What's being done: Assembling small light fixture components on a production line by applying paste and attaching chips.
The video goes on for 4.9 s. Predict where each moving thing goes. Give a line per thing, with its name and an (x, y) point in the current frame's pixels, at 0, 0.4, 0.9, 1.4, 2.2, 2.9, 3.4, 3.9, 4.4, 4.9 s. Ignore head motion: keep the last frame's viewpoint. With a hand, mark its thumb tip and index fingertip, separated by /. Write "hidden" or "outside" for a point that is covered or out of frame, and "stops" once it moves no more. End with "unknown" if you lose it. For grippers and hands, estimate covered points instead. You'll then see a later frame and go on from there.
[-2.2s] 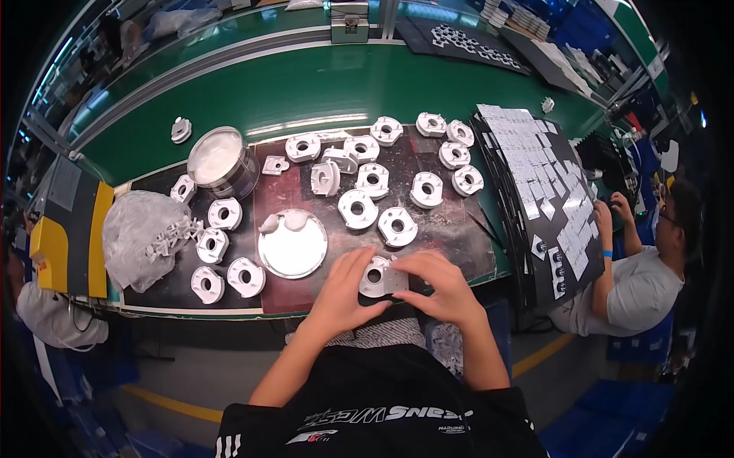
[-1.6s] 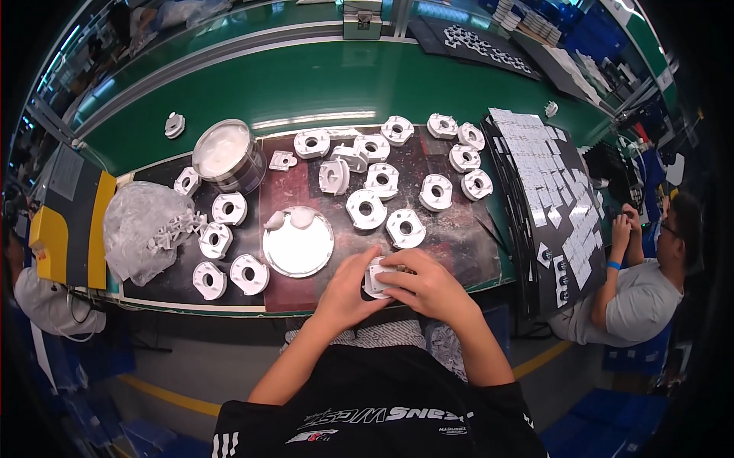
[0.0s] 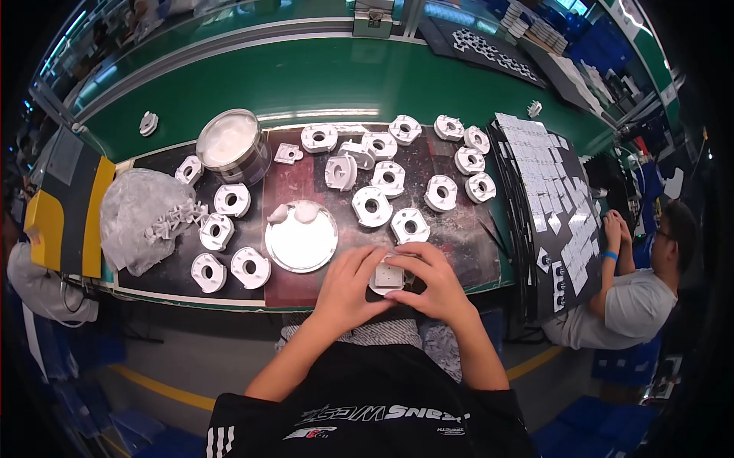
white round plastic housing: (387, 278) (372, 271) (372, 271) (372, 271) (372, 271) (372, 271) (372, 271) (372, 271) (384, 271) (384, 272)
small white plastic push pin: hidden hidden hidden (161, 240) (271, 293) (285, 210) (265, 242) (362, 286) (389, 249) (386, 253)
left hand: (390, 297)/(383, 251) (182, 267)/(176, 255) (174, 232)/(168, 225) (182, 238)/(180, 239) (333, 294)/(325, 272) (312, 289)/(303, 274) (324, 279)/(329, 262) (374, 291)/(375, 281) (393, 288)/(375, 245) (390, 287)/(376, 249)
right hand: (396, 289)/(394, 264) (402, 298)/(416, 250) (407, 290)/(420, 246) (416, 282)/(426, 253) (340, 294)/(333, 282) (330, 215)/(327, 211) (336, 259)/(330, 248) (389, 270)/(380, 266) (396, 239)/(394, 234) (389, 242)/(387, 240)

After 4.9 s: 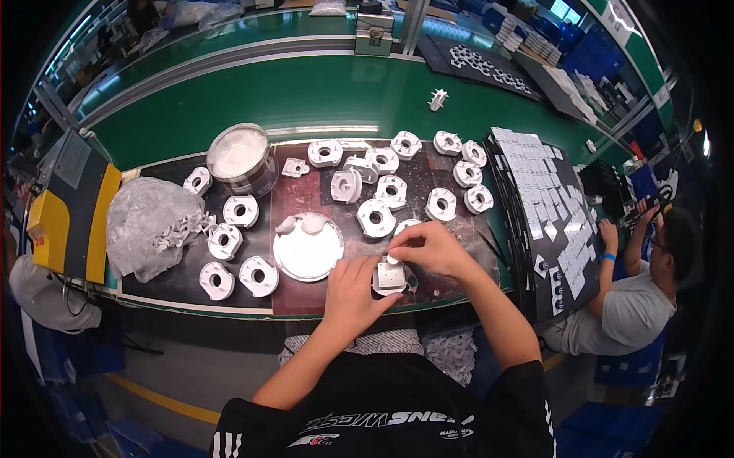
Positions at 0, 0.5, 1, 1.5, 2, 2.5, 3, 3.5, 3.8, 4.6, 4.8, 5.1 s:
white round plastic housing: (389, 279) (391, 277) (346, 103) (323, 112) (349, 115) stops
white round plastic housing: (438, 100) (438, 100) (438, 100) (407, 80) (440, 243) (422, 307) (394, 284) (388, 270) (388, 270) (379, 273) stops
square white LED chip board: (391, 276) (392, 274) (347, 101) (326, 108) (351, 111) stops
square white LED chip board: (557, 305) (557, 305) (557, 305) (557, 305) (557, 305) (557, 305) (557, 304) (549, 314) (444, 330) (391, 272) (381, 274) (383, 275)
small white plastic push pin: (392, 258) (392, 258) (346, 91) (348, 94) (352, 101) stops
left hand: (393, 296)/(380, 259) (395, 290)/(379, 251) (353, 123)/(336, 106) (324, 127)/(311, 97) (405, 237)/(404, 209) (394, 315)/(394, 268) (373, 300)/(378, 260) (387, 312)/(392, 291) (430, 325)/(434, 326) (384, 291)/(372, 250) (383, 295)/(372, 249) (380, 298)/(371, 250)
right hand: (392, 253)/(390, 251) (421, 236)/(416, 228) (421, 121)/(437, 101) (384, 115)/(396, 81) (406, 265)/(401, 209) (412, 326)/(426, 276) (554, 307)/(564, 302) (541, 319)/(553, 315) (446, 341)/(460, 323) (394, 285)/(382, 252) (387, 291)/(376, 265) (389, 293)/(377, 268)

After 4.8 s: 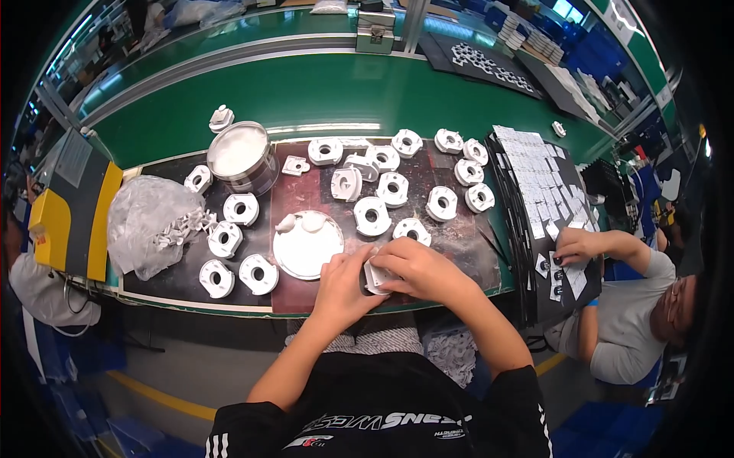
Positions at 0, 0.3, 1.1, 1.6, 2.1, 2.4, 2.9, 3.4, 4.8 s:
small white plastic push pin: hidden hidden hidden hidden hidden hidden (194, 237) (337, 279) (300, 219)
left hand: (382, 293)/(372, 248) (380, 296)/(370, 249) (379, 295)/(372, 254) (378, 295)/(372, 254) (334, 291)/(317, 251) (185, 240)/(180, 236) (193, 239)/(192, 241) (334, 289)/(323, 271) (303, 287)/(293, 271)
right hand: (386, 290)/(375, 263) (388, 291)/(377, 266) (385, 287)/(382, 260) (388, 286)/(385, 266) (399, 286)/(400, 256) (411, 301)/(411, 287) (384, 306)/(383, 293) (342, 287)/(335, 275) (311, 228)/(311, 223)

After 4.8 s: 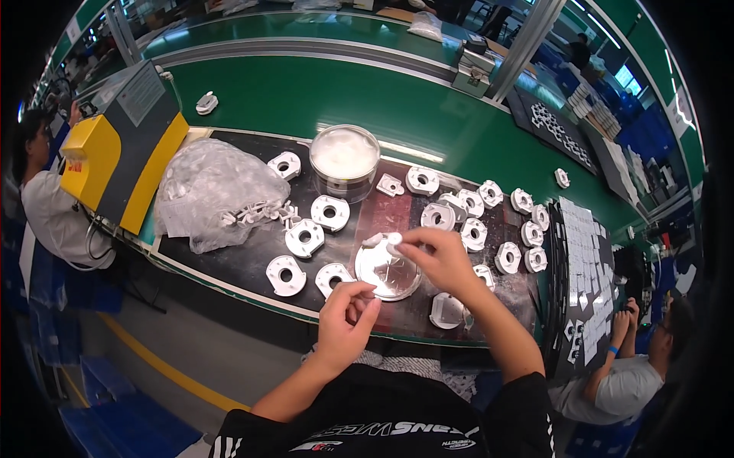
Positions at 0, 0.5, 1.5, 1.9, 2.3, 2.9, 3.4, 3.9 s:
white round plastic housing: (447, 311) (447, 311) (447, 311) (446, 311) (445, 311) (451, 310) (435, 124) (414, 135)
white round plastic housing: (562, 177) (562, 177) (562, 177) (562, 177) (562, 177) (562, 177) (562, 177) (524, 134)
square white LED chip board: (451, 310) (451, 310) (451, 310) (449, 308) (448, 309) (454, 308) (436, 121) (414, 132)
small white plastic push pin: (393, 239) (450, 312) (471, 330) (475, 293) (466, 293) (461, 294) (440, 109) (418, 121)
left hand: (380, 305)/(375, 288) (434, 318)/(438, 307) (445, 331)/(445, 323) (444, 332)/(445, 287) (439, 329)/(444, 293) (443, 329)/(446, 277) (435, 143)/(426, 106) (410, 152)/(413, 115)
right hand: (403, 252)/(402, 246) (439, 320)/(434, 312) (471, 325)/(468, 319) (469, 287)/(466, 285) (459, 288)/(458, 287) (469, 283)/(464, 278) (507, 167)/(521, 152) (487, 154)/(501, 129)

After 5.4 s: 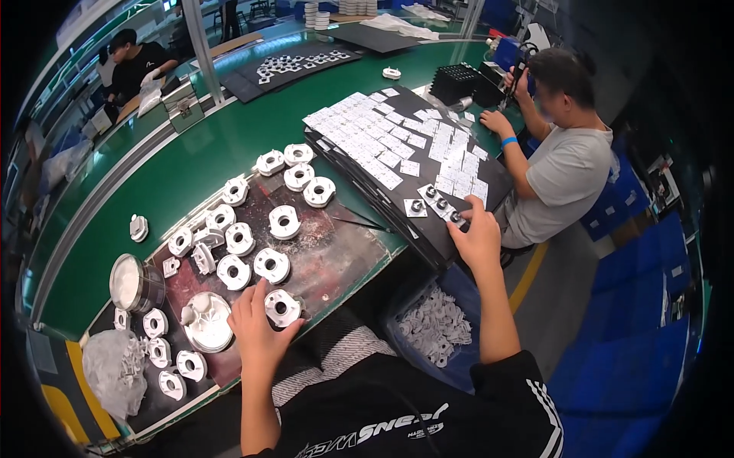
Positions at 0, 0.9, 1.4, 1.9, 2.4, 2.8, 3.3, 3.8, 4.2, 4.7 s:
white round plastic housing: (282, 308) (276, 310) (274, 311) (279, 310) (282, 311) (285, 311) (285, 311) (272, 314) (261, 316) (261, 316)
square white LED chip board: (455, 218) (300, 326) (284, 304) (279, 308) (284, 308) (287, 307) (287, 308) (271, 311) (260, 315) (260, 315)
left hand: (296, 323)/(265, 287) (300, 332)/(315, 334) (306, 321)/(263, 301) (304, 320)/(268, 293) (305, 323)/(268, 295) (305, 324)/(273, 298) (305, 323)/(278, 300) (292, 328)/(251, 300) (150, 364)/(144, 362) (143, 354)/(141, 357)
right hand: (451, 227)/(468, 200) (314, 343)/(298, 308) (300, 310)/(283, 299) (298, 315)/(283, 307) (301, 317)/(285, 308) (304, 313)/(286, 305) (303, 315)/(287, 308) (314, 310)/(303, 295) (309, 319)/(306, 294) (311, 320)/(299, 284)

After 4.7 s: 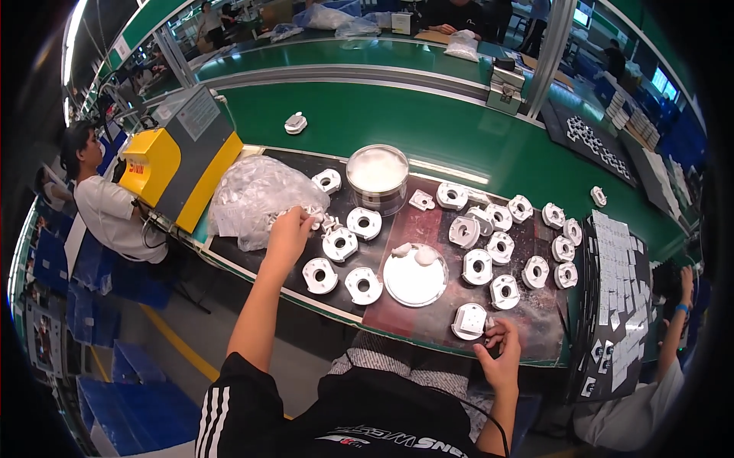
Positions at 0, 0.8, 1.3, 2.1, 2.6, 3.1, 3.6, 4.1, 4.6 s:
small white plastic push pin: (310, 215) (435, 307) (418, 310) (439, 254) (457, 302) (476, 335) (484, 303) stops
left hand: (312, 220)/(306, 220) (421, 314)/(420, 307) (425, 323)/(420, 303) (418, 322)/(412, 301) (434, 315)/(449, 310) (461, 337)/(463, 331) (464, 344)/(465, 301) stops
right hand: (474, 349)/(497, 320) (430, 314)/(429, 303) (434, 316)/(429, 304) (449, 262)/(447, 258) (447, 315)/(444, 308) (485, 328)/(477, 322) (485, 300)/(482, 299) stops

